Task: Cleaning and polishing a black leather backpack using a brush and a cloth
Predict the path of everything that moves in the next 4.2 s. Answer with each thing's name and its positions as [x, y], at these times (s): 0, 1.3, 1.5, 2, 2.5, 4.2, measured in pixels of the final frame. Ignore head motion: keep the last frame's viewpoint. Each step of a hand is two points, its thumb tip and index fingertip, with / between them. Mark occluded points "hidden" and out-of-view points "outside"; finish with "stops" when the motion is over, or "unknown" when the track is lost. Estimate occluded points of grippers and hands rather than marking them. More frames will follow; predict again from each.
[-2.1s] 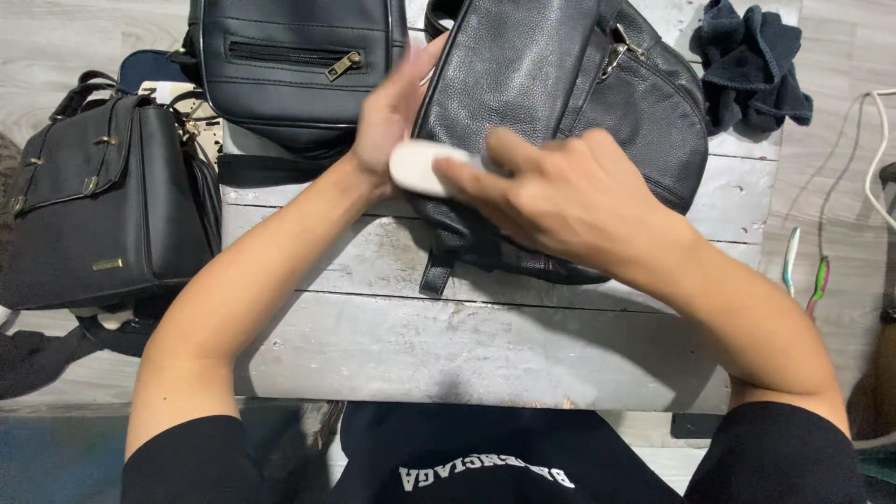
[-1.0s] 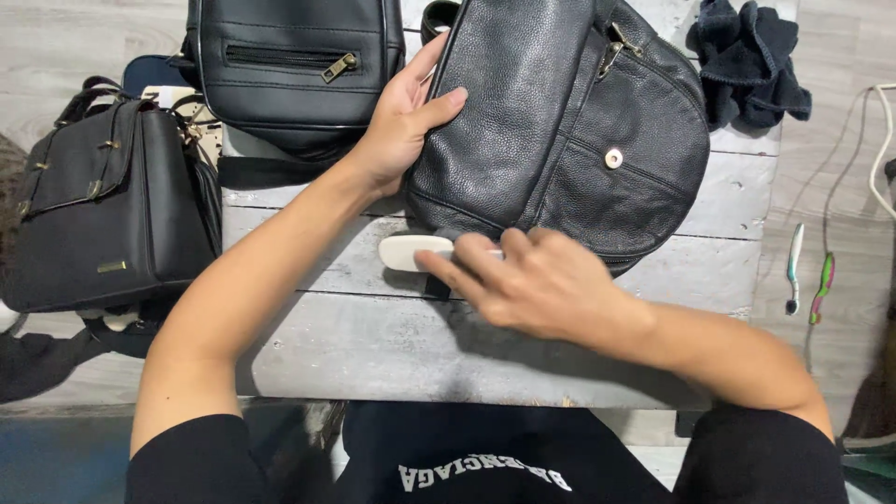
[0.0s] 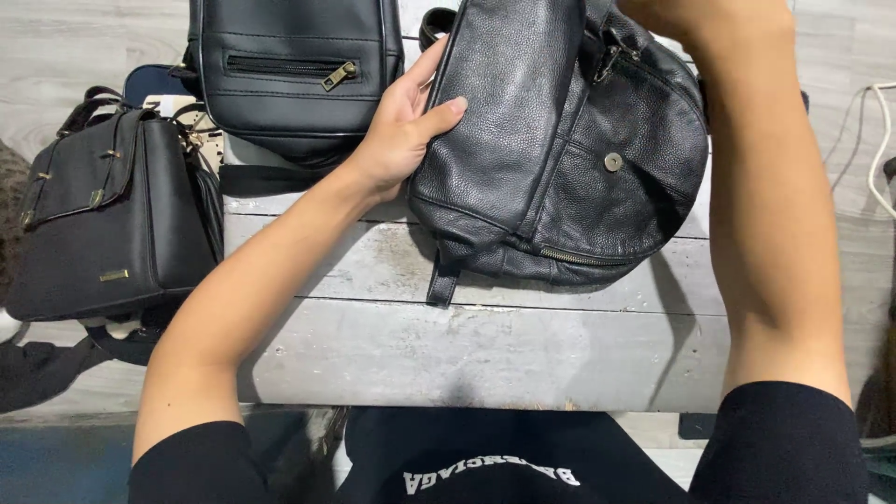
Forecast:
white cleaning brush: hidden [498, 64] [507, 71] [502, 86] [506, 100] [537, 21]
left hand: [468, 104]/[459, 39] [439, 92]/[462, 43] [409, 56]/[470, 43] [390, 48]/[476, 41] [399, 48]/[477, 45] [458, 92]/[455, 41]

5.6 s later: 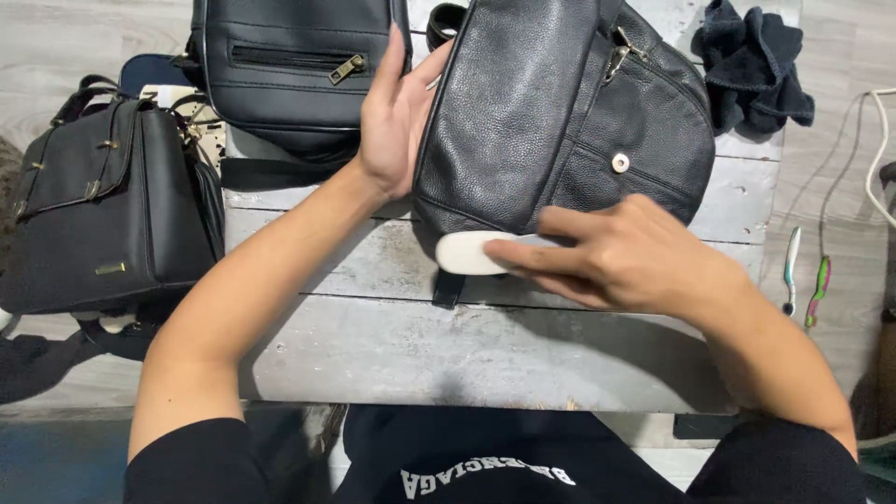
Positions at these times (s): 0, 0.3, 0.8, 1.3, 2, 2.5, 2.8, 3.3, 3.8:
white cleaning brush: [512, 253] [588, 90] [524, 88] [560, 35] [560, 177] [560, 53] [500, 300] [510, 306] [528, 377]
left hand: [397, 31]/[495, 34] [420, 38]/[495, 35] [409, 36]/[492, 31] [419, 35]/[490, 32] [427, 39]/[491, 33] [425, 40]/[486, 32] [466, 81]/[469, 41] [472, 70]/[479, 29] [465, 81]/[460, 28]
right hand: [534, 276]/[487, 239] [601, 109]/[581, 76] [534, 107]/[504, 78] [564, 51]/[545, 28] [572, 199]/[535, 165] [563, 75]/[549, 35] [519, 317]/[482, 290] [518, 320]/[507, 292] [668, 173]/[712, 133]

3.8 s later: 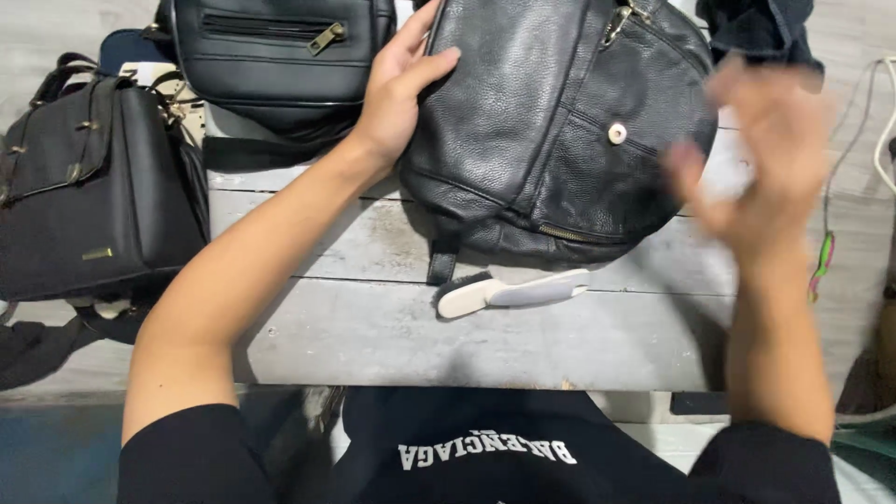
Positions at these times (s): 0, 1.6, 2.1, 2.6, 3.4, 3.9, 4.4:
dark navy cloth: [759, 31] hidden [449, 102] [462, 132] [487, 189] [503, 111] outside
left hand: [455, 54]/outside [437, 36]/outside [409, 13]/[475, 5] [394, 10]/outside [441, 40]/[454, 2] [447, 43]/[453, 0] [462, 79]/outside

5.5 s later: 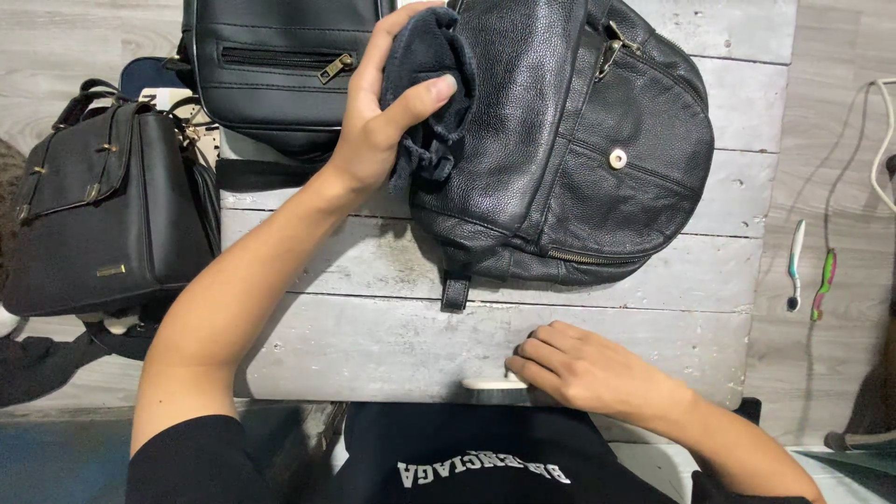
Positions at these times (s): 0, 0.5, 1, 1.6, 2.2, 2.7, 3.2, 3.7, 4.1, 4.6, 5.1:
black pebbled leather backpack: [560, 132] [560, 132] [560, 132] [567, 136] [485, 201] [489, 234] [478, 226] [474, 225] [471, 224] stops
white cleaning brush: [515, 385] [768, 70] [764, 48] [786, 66] stops
dark navy cloth: [427, 98] [440, 94] [439, 98] [422, 132] [418, 65] [740, 160] [621, 131] [612, 111] [697, 153] [684, 104] [669, 102]
left hand: [446, 87]/[436, 16] [450, 78]/[446, 19] [463, 95]/[451, 18] [457, 172]/[414, 106] [400, 127]/[403, 21] [678, 157]/[763, 94] [567, 205]/[579, 99] [565, 208]/[569, 104] [568, 216]/[561, 79] [432, 162]/[350, 65] [372, 155]/[292, 159]
right hand: [520, 377]/[515, 361] [749, 92]/[756, 80] [757, 68]/[797, 21] [658, 126]/[718, 76] [566, 319]/[604, 302] [706, 172]/[676, 128] [619, 160]/[625, 118] [602, 128]/[615, 100] [686, 168]/[703, 141] [680, 180]/[703, 115] [655, 167]/[658, 84]

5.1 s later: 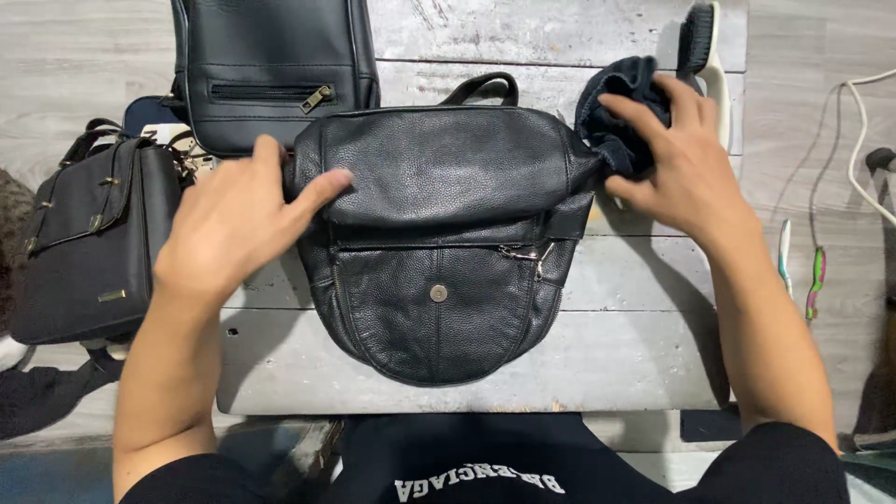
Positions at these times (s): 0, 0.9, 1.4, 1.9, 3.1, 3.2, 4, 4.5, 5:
black pebbled leather backpack: [441, 234] [441, 234] [441, 234] [442, 234] [569, 168] [583, 154] [452, 30] [500, 147] [476, 175]
dark navy cloth: [623, 112] [601, 38] [619, 57] stops
left hand: [344, 175]/[273, 183] [367, 180]/[312, 126] [452, 202]/[429, 91] [459, 204]/[412, 147] [420, 160]/[452, 124] [409, 165]/[438, 134] unknown
right hand: [616, 173]/[609, 97] [614, 62]/[608, 22] [614, 143]/[636, 101] [549, 362]/[537, 364] [623, 280]/[633, 205] [637, 259]/[652, 187] [782, 31]/[782, 35] [562, 184]/[553, 193] [552, 257]/[527, 253]

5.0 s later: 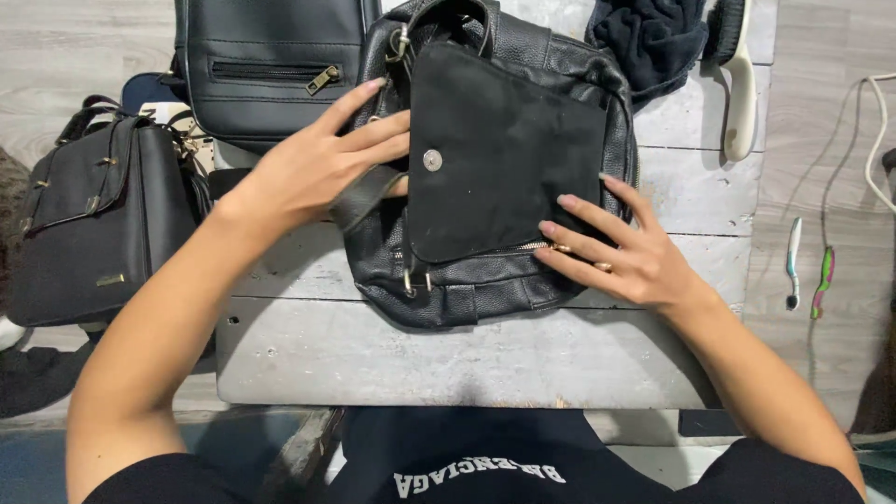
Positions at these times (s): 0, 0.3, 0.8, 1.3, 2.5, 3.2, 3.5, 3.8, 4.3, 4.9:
white cleaning brush: [738, 70] [738, 70] [730, 64] [590, 128] [555, 102] [522, 153] [491, 143] [471, 124] [480, 59] [465, 146]
left hand: [371, 174]/[439, 166] [349, 163]/[343, 172] [477, 246]/[481, 147] [460, 245]/[457, 110] [431, 115]/[398, 155] [421, 117]/[398, 153] [418, 119]/[398, 151] [410, 130]/[396, 153] [407, 127]/[395, 151] [408, 116]/[396, 150]
right hand: [566, 253]/[541, 249] [628, 277]/[607, 203] [721, 89]/[746, 78] [599, 152]/[588, 100] [566, 125]/[542, 100] [542, 167]/[512, 138] [502, 143]/[479, 116] [487, 127]/[463, 100] [497, 88]/[473, 52] [487, 161]/[457, 140]

